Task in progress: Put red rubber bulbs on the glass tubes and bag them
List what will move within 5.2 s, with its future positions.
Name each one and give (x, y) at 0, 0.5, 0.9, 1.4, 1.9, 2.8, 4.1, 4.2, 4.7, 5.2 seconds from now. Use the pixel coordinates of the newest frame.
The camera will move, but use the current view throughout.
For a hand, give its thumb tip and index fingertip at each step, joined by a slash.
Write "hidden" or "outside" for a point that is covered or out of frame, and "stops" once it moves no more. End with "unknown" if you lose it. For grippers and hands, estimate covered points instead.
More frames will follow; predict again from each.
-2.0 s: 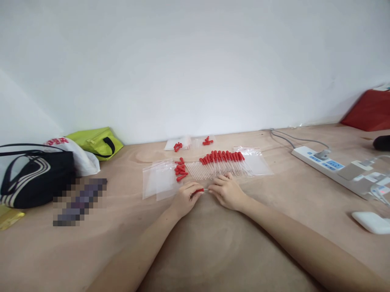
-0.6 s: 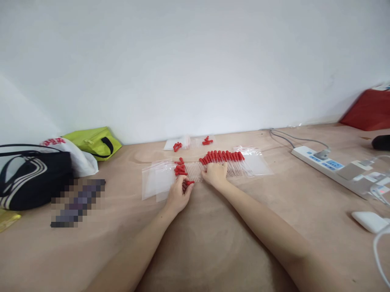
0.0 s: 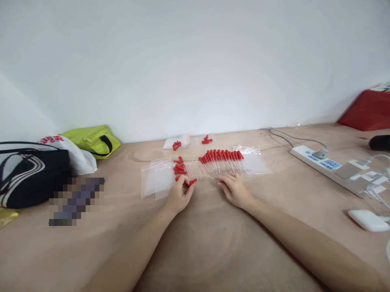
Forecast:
red rubber bulb: (192, 182) (198, 185) (200, 191) (200, 191) (199, 194) (203, 161) stops
clear glass tube: (213, 179) (209, 184) (209, 188) (208, 189) (208, 191) (213, 170) hidden hidden hidden hidden
red rubber bulb: hidden hidden hidden hidden hidden hidden (190, 177) (196, 191) stops
clear glass tube: hidden hidden hidden hidden hidden hidden (201, 172) (203, 175) (208, 185) (208, 187)
left hand: (194, 185)/(189, 186) (199, 187)/(202, 182) (203, 192)/(205, 190) (202, 191)/(204, 192) (204, 194)/(204, 194) (192, 182)/(189, 172) (190, 178)/(189, 177) (193, 191)/(194, 189) (200, 191)/(202, 190) (197, 188)/(200, 188)
right hand: (220, 183)/(214, 181) (216, 187)/(209, 185) (219, 186)/(209, 186) (218, 188)/(210, 188) (215, 189)/(212, 191) (215, 175)/(212, 172) (206, 170)/(208, 170) (213, 177)/(214, 176) (214, 185)/(215, 186) (214, 185)/(213, 185)

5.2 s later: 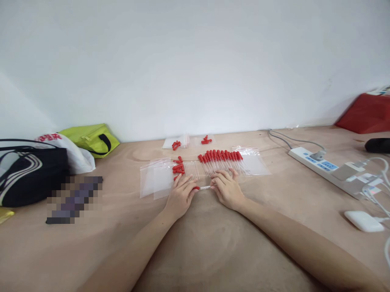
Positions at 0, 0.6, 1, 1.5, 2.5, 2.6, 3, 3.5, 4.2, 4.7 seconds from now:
red rubber bulb: (196, 188) (197, 191) (198, 193) (197, 194) (197, 193) (198, 192) (199, 167) (198, 160) stops
clear glass tube: (207, 187) (206, 189) (207, 191) (206, 193) (208, 192) (208, 192) (208, 175) hidden hidden (205, 169)
red rubber bulb: hidden hidden hidden hidden hidden hidden (181, 159) (181, 159) (181, 159) (191, 177)
clear glass tube: hidden hidden hidden hidden hidden hidden hidden hidden (194, 172) (214, 175)
left hand: (196, 189)/(199, 189) (198, 190)/(201, 190) (199, 193)/(203, 193) (201, 194)/(203, 194) (196, 190)/(198, 194) (196, 190)/(198, 195) (192, 184)/(186, 170) (180, 180)/(175, 171) (181, 157)/(176, 156) (192, 178)/(191, 170)
right hand: (213, 185)/(212, 186) (213, 186)/(210, 189) (213, 188)/(210, 191) (209, 192)/(208, 194) (210, 190)/(211, 192) (210, 190)/(211, 192) (209, 176)/(209, 179) (200, 167)/(201, 166) (198, 170)/(200, 171) (219, 174)/(216, 175)

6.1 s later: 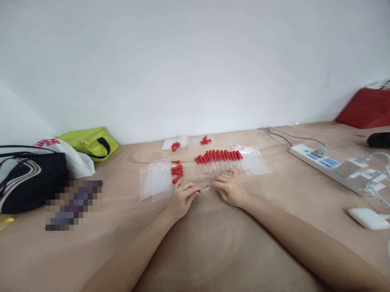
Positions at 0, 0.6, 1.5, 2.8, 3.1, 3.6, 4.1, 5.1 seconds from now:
red rubber bulb: (197, 191) (197, 195) (197, 197) (203, 160) hidden hidden hidden hidden
clear glass tube: (207, 189) (207, 191) (207, 195) (208, 166) hidden hidden hidden hidden
red rubber bulb: (175, 162) (175, 162) (175, 162) (175, 162) (176, 162) (178, 161) (198, 186) (197, 187)
clear glass tube: hidden hidden hidden hidden hidden (191, 172) (211, 174) (208, 187)
left hand: (199, 191)/(201, 192) (201, 194)/(200, 196) (203, 197)/(202, 199) (183, 180)/(181, 177) (173, 163)/(176, 162) (179, 161)/(181, 159) (199, 188)/(198, 184) (200, 189)/(203, 186)
right hand: (217, 186)/(210, 188) (216, 190)/(211, 191) (210, 194)/(211, 199) (205, 162)/(208, 164) (194, 170)/(198, 170) (195, 171)/(197, 169) (216, 177)/(210, 172) (215, 188)/(210, 188)

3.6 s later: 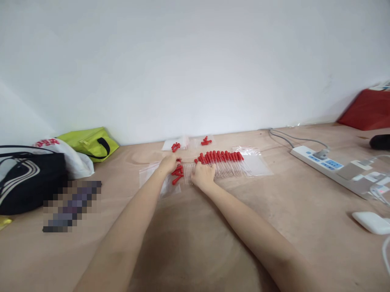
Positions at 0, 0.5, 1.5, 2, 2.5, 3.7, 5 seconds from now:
red rubber bulb: (179, 161) (198, 188) (198, 189) (201, 194) (199, 197) (202, 161) hidden
clear glass tube: (192, 174) (212, 175) (209, 188) (210, 192) (209, 195) (209, 170) hidden
left hand: (180, 162)/(182, 160) (199, 189)/(199, 186) (201, 190)/(203, 188) (204, 195)/(205, 195) (204, 197)/(204, 198) (191, 185)/(188, 177) (179, 166)/(177, 166)
right hand: (196, 172)/(197, 170) (217, 178)/(211, 173) (216, 190)/(211, 190) (219, 189)/(210, 190) (216, 193)/(211, 195) (209, 172)/(208, 168) (195, 168)/(194, 168)

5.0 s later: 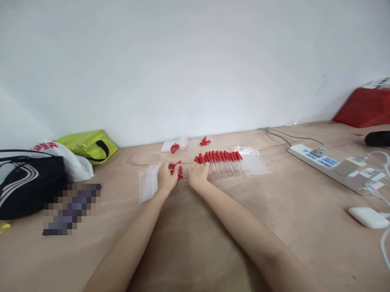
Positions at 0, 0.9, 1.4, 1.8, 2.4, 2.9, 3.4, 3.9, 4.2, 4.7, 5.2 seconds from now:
red rubber bulb: (174, 165) (195, 190) (200, 196) (198, 198) (197, 200) (196, 184) (205, 159) hidden hidden hidden hidden
clear glass tube: (190, 174) (207, 189) (208, 194) (208, 195) (207, 197) (206, 190) (210, 166) hidden hidden hidden hidden
red rubber bulb: hidden hidden hidden (176, 181) (176, 181) (176, 181) (176, 182) (179, 181) (179, 181) (182, 180) (200, 190)
clear glass tube: hidden hidden hidden hidden hidden hidden hidden (192, 174) (191, 175) (204, 171) (210, 187)
left hand: (178, 167)/(177, 167) (199, 192)/(199, 190) (202, 196)/(204, 198) (202, 198)/(203, 200) (202, 199)/(203, 200) (189, 185)/(189, 180) (179, 183)/(175, 177) (179, 183)/(181, 181) (180, 183)/(181, 182) (183, 182)/(185, 180) (200, 193)/(202, 192)
right hand: (194, 169)/(193, 169) (215, 191)/(210, 190) (216, 190)/(209, 192) (214, 193)/(211, 195) (210, 196)/(210, 201) (210, 190)/(210, 192) (208, 162)/(210, 162) (192, 173)/(195, 175) (194, 173)/(196, 175) (207, 174)/(206, 175) (220, 189)/(213, 188)

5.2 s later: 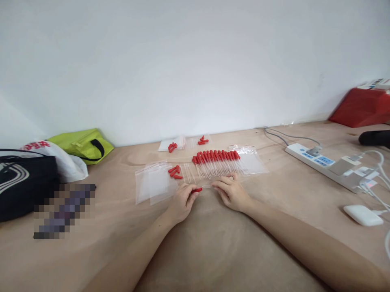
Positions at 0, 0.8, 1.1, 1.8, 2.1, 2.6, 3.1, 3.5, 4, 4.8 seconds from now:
red rubber bulb: (197, 190) (196, 196) (196, 197) (196, 200) (197, 193) (220, 149) (219, 154) hidden hidden hidden
clear glass tube: (208, 187) (206, 193) (206, 194) (206, 197) (205, 193) (225, 159) (224, 162) hidden hidden hidden
red rubber bulb: hidden hidden hidden hidden hidden (178, 177) (178, 177) (178, 177) (180, 175) (196, 189)
clear glass tube: hidden hidden hidden hidden hidden hidden hidden hidden (189, 174) (207, 188)
left hand: (197, 192)/(200, 191) (201, 196)/(201, 198) (202, 197)/(201, 199) (203, 200)/(201, 200) (200, 194)/(200, 193) (195, 193)/(195, 195) (195, 194)/(195, 194) (176, 176)/(178, 174) (181, 176)/(181, 175) (198, 191)/(199, 189)
right hand: (217, 188)/(211, 187) (215, 192)/(207, 193) (215, 192)/(210, 195) (210, 196)/(209, 200) (207, 195)/(207, 198) (225, 158)/(223, 159) (223, 158)/(224, 162) (195, 172)/(197, 174) (194, 170)/(193, 171) (216, 187)/(210, 187)

